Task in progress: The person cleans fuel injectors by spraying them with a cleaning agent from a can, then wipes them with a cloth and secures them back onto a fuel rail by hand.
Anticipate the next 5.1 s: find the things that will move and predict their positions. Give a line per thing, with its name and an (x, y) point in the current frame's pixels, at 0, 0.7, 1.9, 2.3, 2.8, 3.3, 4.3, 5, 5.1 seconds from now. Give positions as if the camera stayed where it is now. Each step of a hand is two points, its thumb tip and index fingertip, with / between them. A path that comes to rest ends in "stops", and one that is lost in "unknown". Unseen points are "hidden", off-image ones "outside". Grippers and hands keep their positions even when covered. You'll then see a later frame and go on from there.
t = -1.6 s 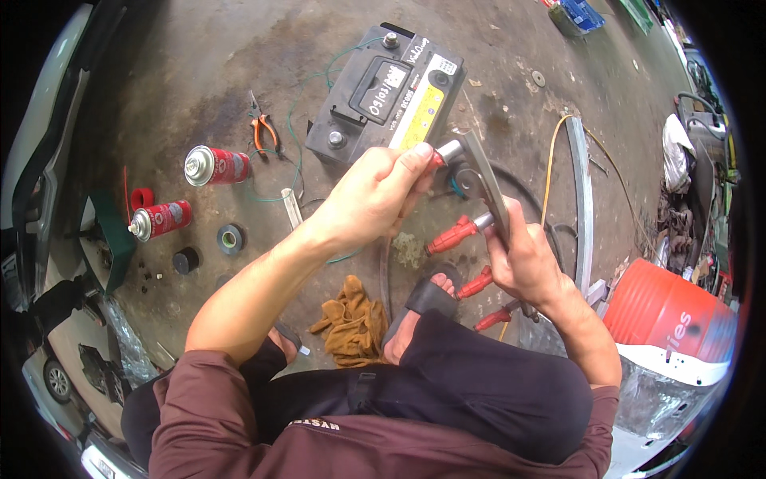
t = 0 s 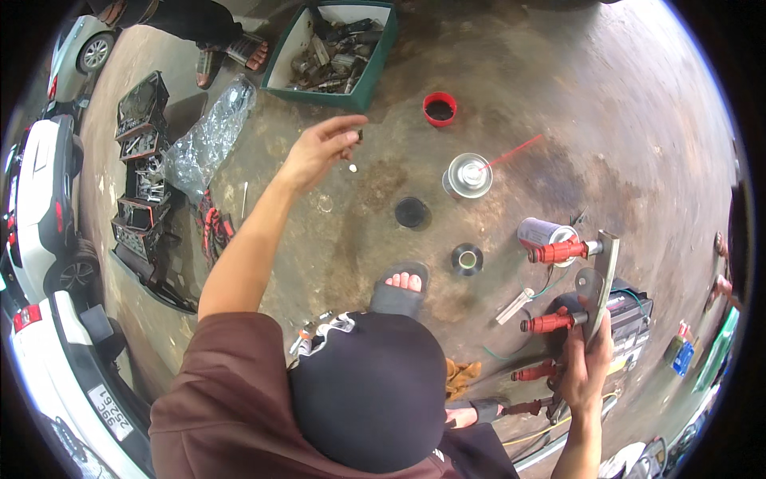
metal fuel rail with red injectors: (591, 326) (569, 372) (554, 387) (551, 389) (544, 367) (544, 363) (544, 357) (533, 361) (526, 365)
small dark injector retaining clip: (359, 135) (576, 308) (541, 335) (530, 340) (531, 302) (538, 295) (535, 289) (508, 320) (491, 328)
left hand: (356, 139)/(359, 130) (562, 312)/(584, 297) (529, 331)/(552, 332) (513, 334)/(536, 334) (523, 316)/(532, 293) (535, 305)/(551, 286) (534, 302)/(543, 282) (515, 317)/(510, 308) (498, 326)/(493, 316)
right hand: (577, 326)/(580, 302) (555, 357)/(562, 333) (536, 388)/(528, 369) (531, 392)/(520, 372) (527, 370)/(541, 341) (527, 364)/(550, 332) (532, 361)/(554, 329) (524, 371)/(537, 338) (522, 375)/(532, 343)

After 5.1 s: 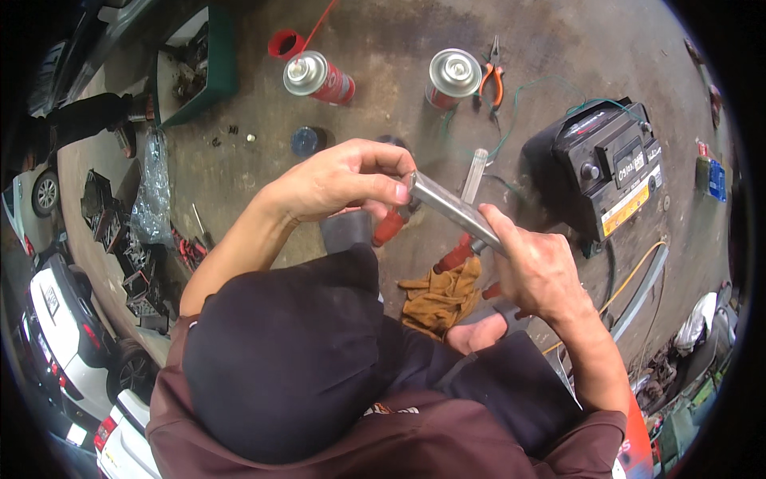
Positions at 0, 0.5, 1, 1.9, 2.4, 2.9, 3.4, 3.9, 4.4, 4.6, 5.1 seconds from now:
metal fuel rail with red injectors: (491, 235) (473, 259) (481, 220) (535, 281) (538, 292) (549, 280) (559, 239) (567, 268) (557, 260) (574, 265) (608, 302)
orange-handled needle-nose pliers: (493, 69) (493, 69) (493, 69) (493, 69) (493, 69) (493, 69) (493, 69) (493, 69) (488, 65) (530, 60) outside
thin green wire: (517, 86) (517, 86) (517, 86) (517, 86) (517, 86) (517, 86) (517, 86) (517, 86) (517, 86) (545, 81) (584, 49)
small dark injector retaining clip: (407, 206) (390, 248) (457, 205) (526, 281) (528, 292) (540, 280) (562, 277) (582, 273) (567, 259) (587, 262) hidden
left hand: (404, 198)/(409, 192) (389, 233)/(407, 233) (444, 211)/(461, 205) (501, 293)/(493, 273) (516, 294)/(497, 289) (531, 277)/(507, 280) (544, 230)/(524, 235) (452, 64)/(452, 82) (495, 80)/(486, 39) (556, 57)/(532, 63) outside
right hand: (505, 252)/(487, 204) (493, 288)/(473, 237) (456, 243)/(456, 205) (521, 298)/(534, 275) (523, 313)/(532, 288) (535, 298)/(549, 262) (534, 259)/(539, 215) (559, 291)/(568, 239) (546, 278)/(558, 239) (575, 280)/(577, 245) (602, 317)/(609, 289)

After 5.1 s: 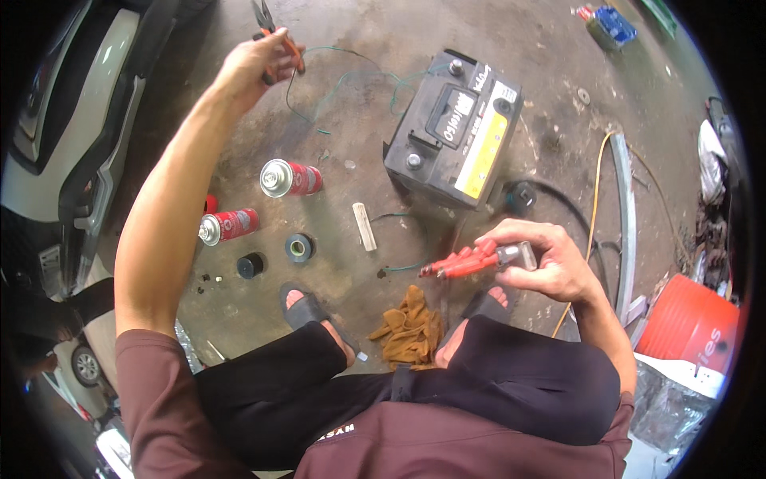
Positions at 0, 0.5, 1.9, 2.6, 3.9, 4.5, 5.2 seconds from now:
metal fuel rail with red injectors: (493, 257) (511, 241) (433, 249) (443, 255) (523, 241) (527, 249) (541, 257)
orange-handled needle-nose pliers: (273, 38) (165, 5) (364, 293) (372, 304) (431, 274) (372, 294) hidden
thin green wire: (341, 74) (352, 46) (393, 80) stops
small dark injector retaining clip: hidden hidden (430, 237) (439, 247) (541, 233) (549, 248) (538, 257)
left hand: (284, 31)/(294, 39) outside (386, 324)/(361, 322) (401, 319)/(375, 320) (435, 296)/(433, 274) (365, 304)/(361, 287) (512, 260)/(501, 243)
right hand: (499, 276)/(481, 247) (517, 260)/(501, 229) (401, 276)/(434, 205) (408, 271)/(448, 213) (517, 236)/(540, 198) (524, 252)/(535, 208) (534, 279)/(537, 244)

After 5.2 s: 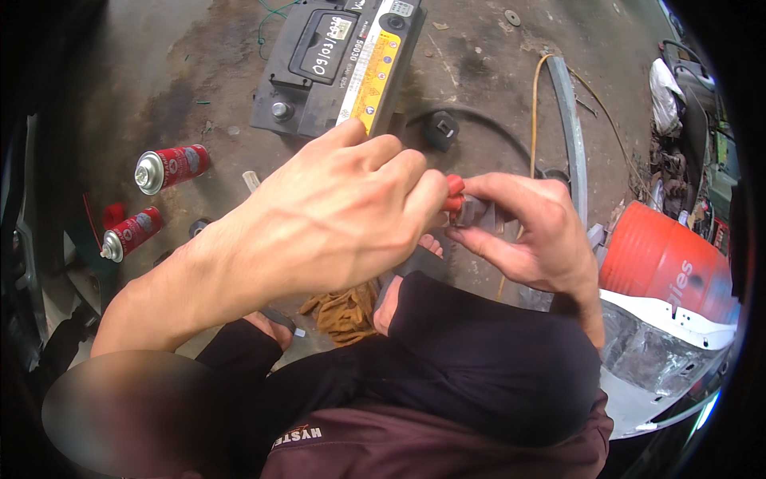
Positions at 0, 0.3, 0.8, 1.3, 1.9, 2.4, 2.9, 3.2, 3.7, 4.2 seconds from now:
metal fuel rail with red injectors: (467, 210) (477, 217) (477, 219) (458, 193) (503, 153) (448, 134) (117, 262) (159, 216) (168, 232) (177, 232)
small dark injector retaining clip: (463, 210) (478, 216) (476, 217) (484, 157) outside (177, 24) (92, 189) (117, 190) (123, 206) hidden
small dark injector retaining clip: (135, 291) (135, 291) (135, 291) (135, 291) (135, 291) (135, 291) (135, 291) (135, 291) (143, 286) (155, 295)
left hand: (425, 218)/(404, 199) (435, 225)/(417, 208) (432, 236)/(414, 209) (452, 168)/(397, 162) (348, 4)/(346, 47) (151, 22)/(198, 50) (24, 245)/(65, 239) (97, 318)/(103, 317) (144, 285)/(144, 286) (160, 293)/(157, 294)
right hand: (462, 239)/(461, 192) (471, 239)/(468, 205) (472, 241)/(477, 211) (471, 189)/(464, 150) outside/(412, 56) outside/(249, 33) (136, 235)/(165, 215) (153, 229)/(168, 221) (154, 232)/(163, 228) (157, 225)/(171, 227)

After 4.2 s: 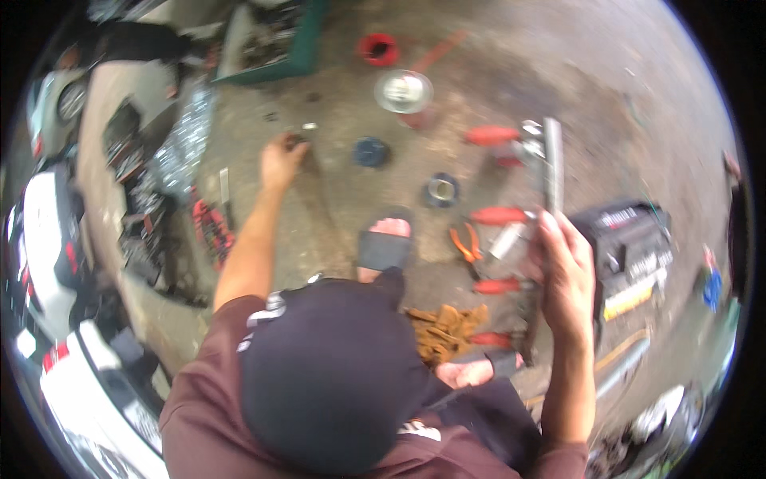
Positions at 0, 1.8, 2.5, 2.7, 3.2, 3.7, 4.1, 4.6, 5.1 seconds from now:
metal fuel rail with red injectors: (545, 245) (516, 292) (531, 285) (532, 276) (534, 269) (539, 268) (547, 266) (551, 267) (561, 268)
small dark injector retaining clip: hidden (491, 170) (514, 155) (522, 148) (519, 144) (523, 146) (537, 145) (553, 147) (553, 188)
small dark injector retaining clip: (296, 140) (505, 244) (513, 240) (519, 237) (518, 233) (524, 236) (530, 234) (534, 239) (531, 259)
left hand: (301, 144)/(293, 139) (486, 248)/(503, 235) (499, 244)/(523, 226) (502, 241)/(524, 222) (497, 238)/(513, 219) (500, 241)/(516, 224) (493, 253)/(517, 224) (495, 253)/(488, 241) (504, 279)/(492, 264)
right hand: (540, 217)/(526, 219) (523, 236)/(497, 247) (531, 236)/(511, 248) (533, 234)/(515, 247) (529, 232)/(515, 245) (529, 238)/(520, 245) (541, 235)/(526, 243) (545, 246)/(531, 238) (523, 277)/(543, 249)

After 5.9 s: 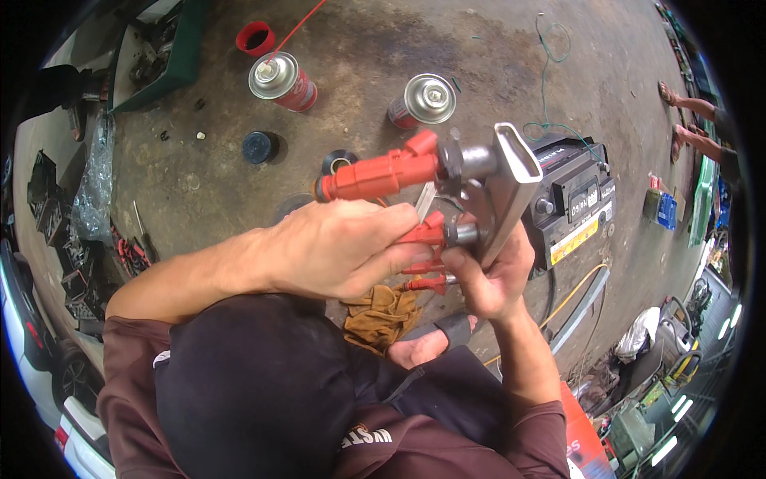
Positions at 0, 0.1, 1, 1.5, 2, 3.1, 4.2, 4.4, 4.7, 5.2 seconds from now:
metal fuel rail with red injectors: (491, 230) (492, 228) (483, 241) (488, 229) (443, 217) (529, 190) (593, 290) (583, 288) (584, 278) (583, 274)
small dark injector retaining clip: (450, 163) (453, 149) (440, 106) (456, 85) hidden hidden hidden hidden hidden hidden
small dark injector retaining clip: (451, 231) (453, 229) (454, 185) (459, 191) hidden hidden hidden hidden hidden hidden
small dark injector retaining clip: (164, 135) (164, 135) (164, 135) (164, 135) hidden hidden (570, 250) (560, 247) (559, 234) (556, 226)
left hand: (410, 258)/(396, 241) (407, 251)/(402, 233) (450, 192)/(379, 204) (454, 203)/(396, 217) (403, 213)/(390, 239) (198, 108)/(193, 100) (551, 259)/(535, 241) (550, 259)/(535, 241) (545, 244)/(534, 230) (549, 229)/(547, 211)
right hand: (434, 251)/(460, 215) (438, 245)/(463, 209) (467, 180)/(449, 191) (471, 187)/(461, 193) (424, 205)/(424, 183) (538, 153)/(490, 158) (591, 285)/(597, 279) (578, 285)/(581, 280) (577, 265)/(580, 265) (569, 268)/(580, 262)

